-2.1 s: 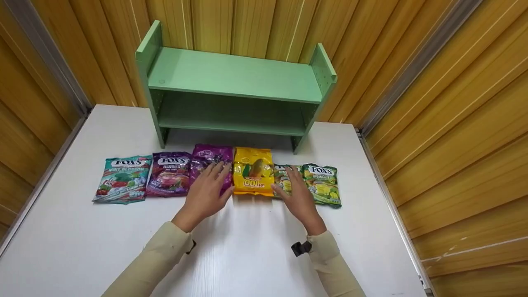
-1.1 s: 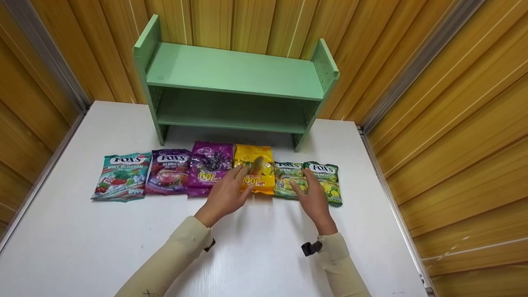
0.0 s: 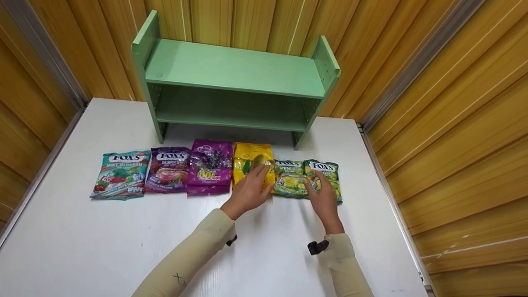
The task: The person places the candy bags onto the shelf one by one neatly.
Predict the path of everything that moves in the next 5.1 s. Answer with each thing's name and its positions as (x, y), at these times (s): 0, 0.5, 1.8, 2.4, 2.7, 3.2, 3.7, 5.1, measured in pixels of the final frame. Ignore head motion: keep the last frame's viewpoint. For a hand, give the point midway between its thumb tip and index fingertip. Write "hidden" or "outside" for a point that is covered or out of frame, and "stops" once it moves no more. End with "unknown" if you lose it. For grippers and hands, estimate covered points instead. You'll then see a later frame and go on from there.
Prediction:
left hand: (276, 178) (281, 180) (306, 182) stops
right hand: (313, 178) (314, 180) (327, 184) (332, 184) (334, 183) stops

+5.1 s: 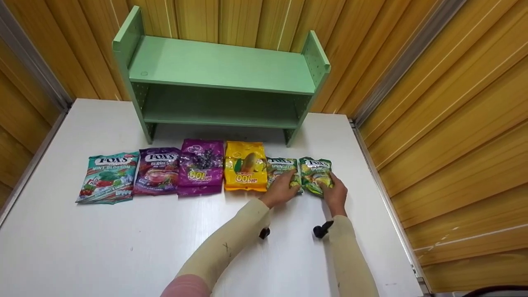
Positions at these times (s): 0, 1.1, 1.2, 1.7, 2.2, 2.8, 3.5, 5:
green Fox's Spring Tea candy bag: (316, 177) (320, 176) (321, 176) (322, 174) (319, 167) (313, 162) (309, 159) (304, 150)
left hand: (302, 180) (306, 180) (306, 180) (309, 175) (309, 171) (306, 166) (305, 162) (299, 154)
right hand: (330, 179) (334, 181) (334, 182) (336, 180) (333, 175) (327, 170) (323, 166) (323, 157)

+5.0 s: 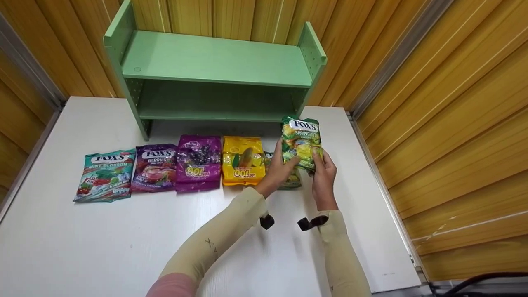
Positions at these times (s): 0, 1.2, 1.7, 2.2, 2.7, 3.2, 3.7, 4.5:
green Fox's Spring Tea candy bag: (301, 144) (296, 118) (291, 110) (287, 105) (285, 99) (283, 95) (282, 92) (283, 87)
left hand: (297, 147) (283, 136) (275, 131) (273, 125) (270, 119) (270, 114) (269, 108) (267, 103)
right hand: (320, 150) (320, 125) (315, 116) (311, 110) (309, 105) (308, 100) (310, 101) (312, 108)

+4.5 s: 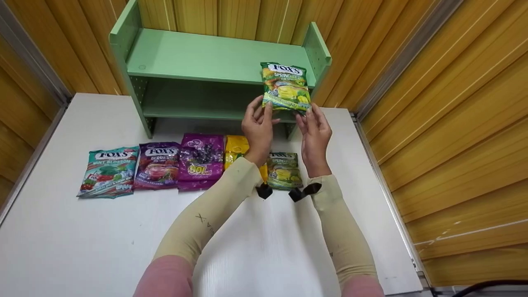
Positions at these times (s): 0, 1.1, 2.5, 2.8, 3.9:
green Fox's Spring Tea candy bag: (286, 87) (285, 82) (281, 74) (281, 72) (280, 67)
left hand: (271, 103) (271, 100) (267, 93) stops
right hand: (316, 109) (315, 104) (308, 96) (306, 93) (304, 89)

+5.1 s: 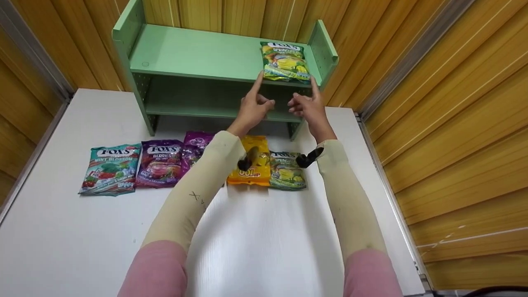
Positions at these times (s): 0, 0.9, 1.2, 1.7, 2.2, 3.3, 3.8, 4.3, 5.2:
left hand: (273, 88) (267, 88) (265, 96) (259, 103) (253, 115) (259, 130) (267, 139) (274, 147) (280, 156)
right hand: (308, 86) (316, 90) (325, 94) (318, 110) (319, 116) (315, 140) (312, 149) (307, 157) (304, 167)

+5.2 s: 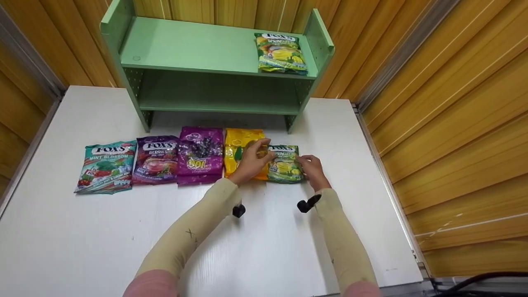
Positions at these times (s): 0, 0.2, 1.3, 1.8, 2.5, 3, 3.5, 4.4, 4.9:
green Fox's Spring Tea candy bag: (284, 164) (284, 163) (284, 162) (285, 160) (287, 155) (292, 151) (292, 145) (285, 138) (282, 135)
left hand: (277, 149) (277, 150) (276, 150) (275, 149) (274, 151) (274, 151) (273, 149) (269, 144) (267, 141)
right hand: (302, 160) (300, 160) (298, 158) (299, 156) (305, 150) (311, 148) (312, 143) (307, 139) (305, 135)

